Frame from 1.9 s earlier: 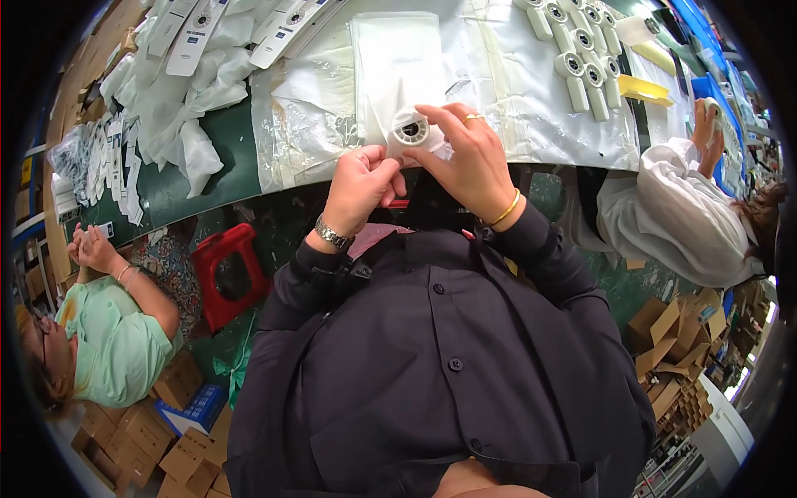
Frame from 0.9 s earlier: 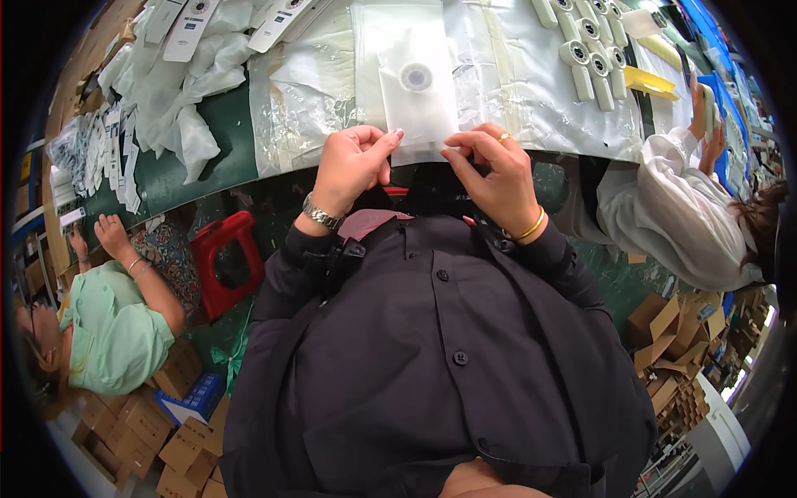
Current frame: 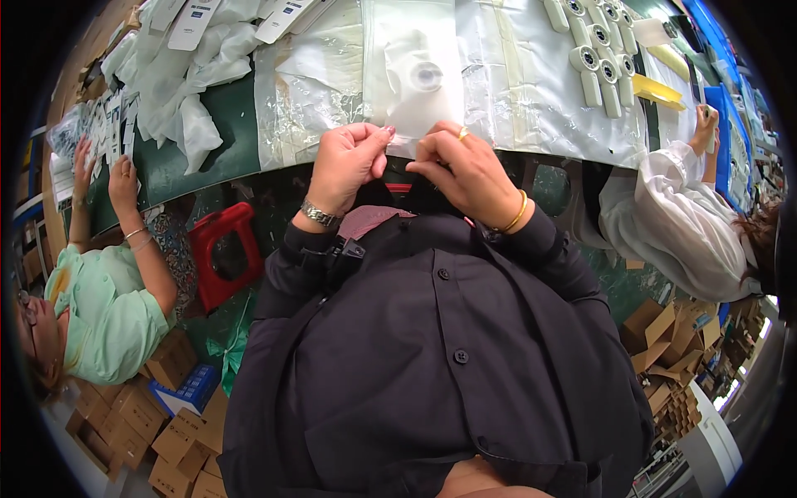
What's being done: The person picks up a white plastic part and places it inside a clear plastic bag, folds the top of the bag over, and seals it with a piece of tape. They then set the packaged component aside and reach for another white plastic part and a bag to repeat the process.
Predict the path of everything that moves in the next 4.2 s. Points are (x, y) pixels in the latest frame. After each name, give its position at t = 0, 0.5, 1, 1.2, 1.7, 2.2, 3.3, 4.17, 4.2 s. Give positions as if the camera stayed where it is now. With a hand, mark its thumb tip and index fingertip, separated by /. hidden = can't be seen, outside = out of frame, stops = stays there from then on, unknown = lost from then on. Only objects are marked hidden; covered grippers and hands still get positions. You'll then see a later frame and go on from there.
white handheld fan: (426, 72) (427, 73) (414, 73) (412, 79) (412, 82) (415, 95) (310, 78) hidden hidden
translucent plastic bag: (421, 92) (424, 86) (415, 93) (411, 101) (413, 105) (415, 90) (310, 76) (219, 85) (219, 82)
left hand: (392, 128)/(392, 147) (404, 135)/(404, 153) (378, 133)/(379, 154) (360, 142)/(365, 149) (379, 134)/(405, 122) (386, 90)/(380, 96) (326, 93)/(295, 79) (213, 109)/(188, 80) (212, 109)/(189, 79)
right hand: (415, 166)/(424, 154) (407, 155)/(419, 146) (524, 131)/(526, 128) (550, 125)/(556, 116) (447, 145)/(437, 129) (444, 96)/(463, 118) (476, 102)/(477, 99) stops

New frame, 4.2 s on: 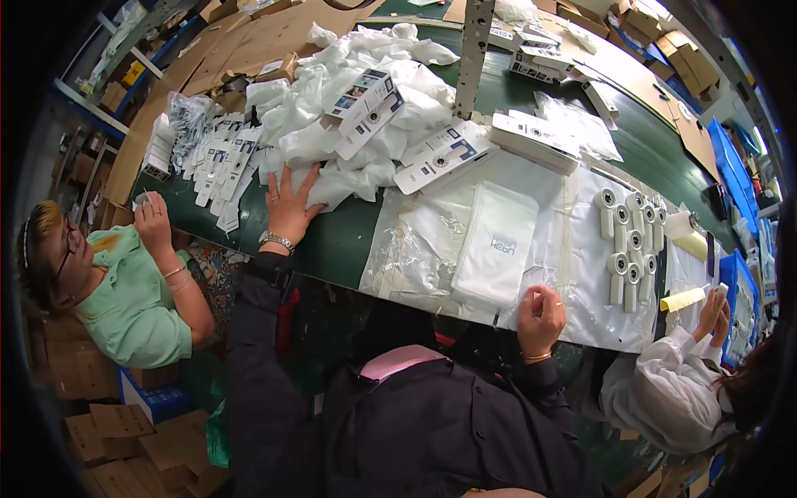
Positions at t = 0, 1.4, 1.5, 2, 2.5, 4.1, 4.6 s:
white and blue printed carton: (355, 97) (355, 97) (355, 97) (355, 97) (355, 97) (331, 96) (329, 104)
white and blue printed carton: (371, 123) (371, 123) (371, 123) (371, 123) (371, 123) (353, 114) (356, 125)
small brown cardboard box: (276, 68) (246, 79) (241, 81) (217, 89) stops
left hand: (321, 204)/(315, 167) (274, 79)/(259, 73) (287, 88)/(274, 83) (331, 202)/(312, 180) (345, 223)/(318, 200) (357, 148)/(324, 114) (344, 172)/(314, 123)

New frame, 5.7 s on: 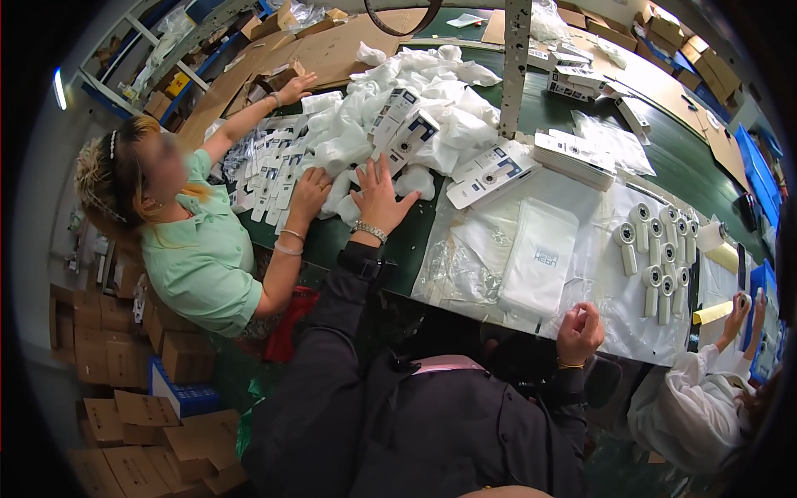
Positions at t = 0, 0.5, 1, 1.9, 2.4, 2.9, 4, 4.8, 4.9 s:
white and blue printed carton: (391, 117) (391, 117) (391, 117) (376, 93) (354, 90) stops
white and blue printed carton: (410, 141) (410, 141) (412, 141) (403, 126) (391, 124) (386, 118) stops
left hand: (417, 194)/(380, 153) (408, 180)/(390, 138) (408, 181)/(393, 140) (403, 151)/(375, 115) (383, 146)/(372, 114) (399, 160)/(422, 140) (434, 177)/(434, 164) (485, 292)/(476, 293) (496, 301)/(485, 300)
right hand: (578, 310)/(580, 306) (579, 310)/(579, 307) (579, 310)/(580, 308) (581, 311)/(581, 308) (577, 307)/(579, 305) (575, 304)/(578, 303) (580, 299)/(584, 297) (614, 246)/(625, 238) (617, 250)/(631, 241)

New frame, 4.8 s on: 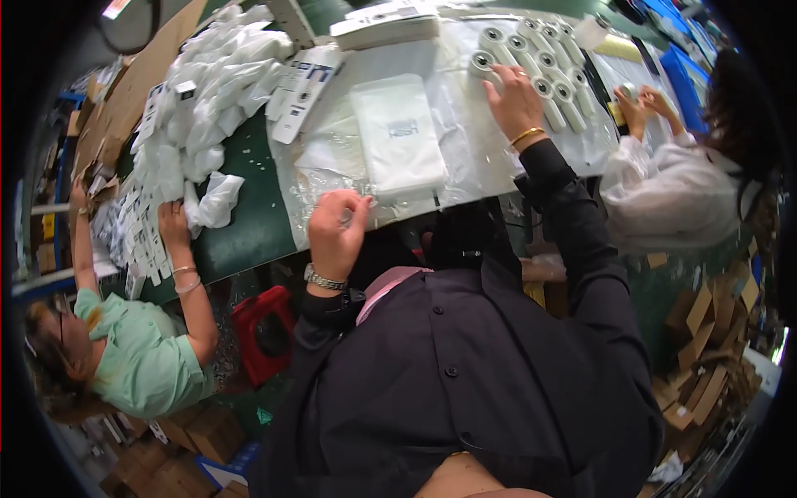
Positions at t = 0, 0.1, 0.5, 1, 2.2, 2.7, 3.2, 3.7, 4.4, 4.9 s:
white handheld fan: (488, 71) (496, 74) (430, 150) (416, 170) (435, 179) (433, 184) (441, 190) (442, 191) (428, 213) (433, 224)
translucent plastic bag: (398, 134) (398, 134) (398, 134) (398, 134) (398, 134) (401, 142) (405, 145) (406, 147) stops
left hand: (368, 199)/(358, 206) (384, 201)/(372, 207) (390, 168)/(403, 166) (410, 163)/(419, 145) (407, 178)/(400, 174) (417, 186)/(410, 182) (414, 185)/(405, 181) (412, 182)/(405, 179) (409, 172)/(402, 167) (408, 180)/(400, 175)
right hand: (488, 85)/(498, 72) (496, 88)/(507, 73) (461, 152)/(450, 130) (433, 209)/(424, 174) (437, 209)/(437, 175) (435, 212)/(437, 178) (444, 217)/(448, 184) (446, 216)/(450, 185) (441, 237)/(434, 209) (445, 244)/(437, 213)

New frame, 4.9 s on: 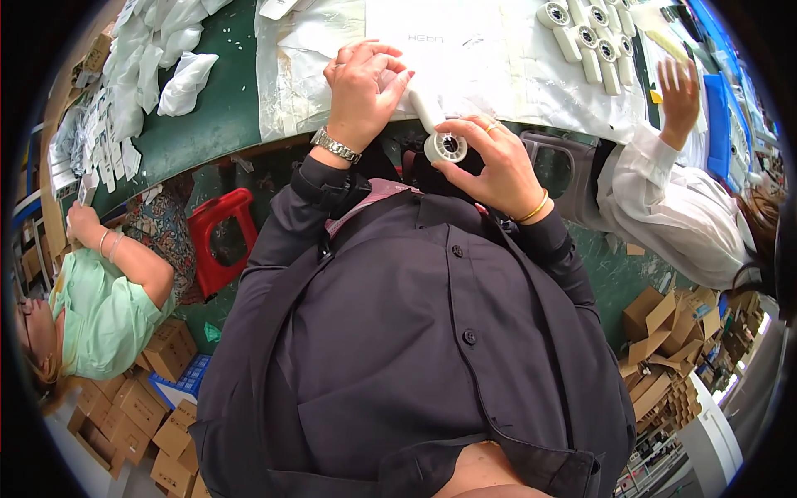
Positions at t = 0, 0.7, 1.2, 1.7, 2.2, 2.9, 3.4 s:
white handheld fan: (438, 134) (435, 98) (436, 86) (441, 66) (447, 59) stops
translucent plastic bag: (417, 47) (401, 63) (415, 57) (443, 76) (460, 88) (450, 86) (447, 78)
left hand: (410, 80)/(402, 72) (414, 80)/(403, 64) (420, 102)/(423, 110) (428, 118)/(427, 124) (417, 112)/(419, 127) (421, 117)/(417, 136) (421, 118)/(420, 137)
right hand: (445, 160)/(444, 123) (433, 123)/(448, 73) (436, 103)/(449, 68) (464, 101)/(477, 73) (496, 130)/(496, 124) (434, 138)/(436, 130) (426, 140)/(431, 130)

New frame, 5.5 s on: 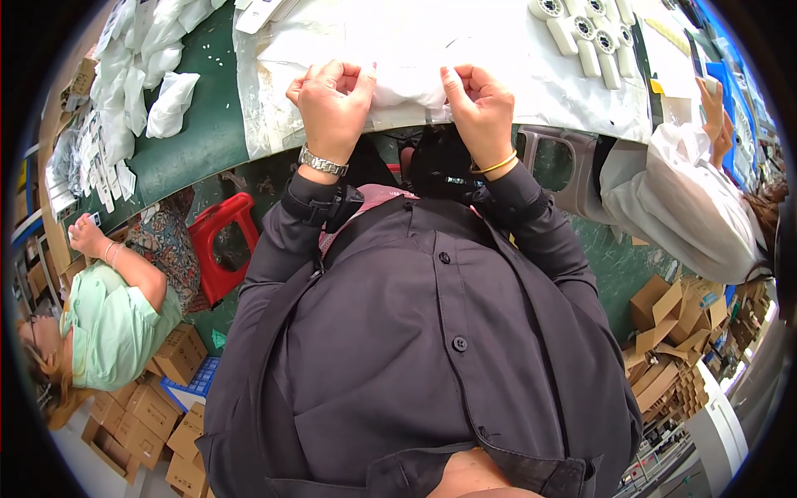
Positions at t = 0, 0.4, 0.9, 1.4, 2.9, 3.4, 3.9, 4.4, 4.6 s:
white handheld fan: (406, 82) (406, 82) (377, 65) (180, 83) (186, 83) stops
translucent plastic bag: (406, 77) (407, 75) (376, 63) (179, 80) (187, 80) stops
white handheld fan: (554, 20) (554, 20) (554, 20) (554, 20) (442, 93) (421, 121) (416, 134) (412, 110) (408, 109)
left hand: (378, 68)/(366, 79) (387, 69)/(365, 65) (393, 73)/(352, 44) (206, 85)/(184, 81) (395, 110)/(401, 91) (391, 86)/(392, 83) (396, 85)/(397, 81) (378, 101)/(374, 94) (387, 109)/(388, 111)
right hand: (444, 72)/(447, 77) (439, 79)/(448, 75) (470, 77)/(476, 69) (475, 78)/(479, 72) (437, 118)/(458, 79) (426, 147)/(438, 104) (415, 161)/(428, 98) (406, 130)/(422, 84) (407, 127)/(421, 83)

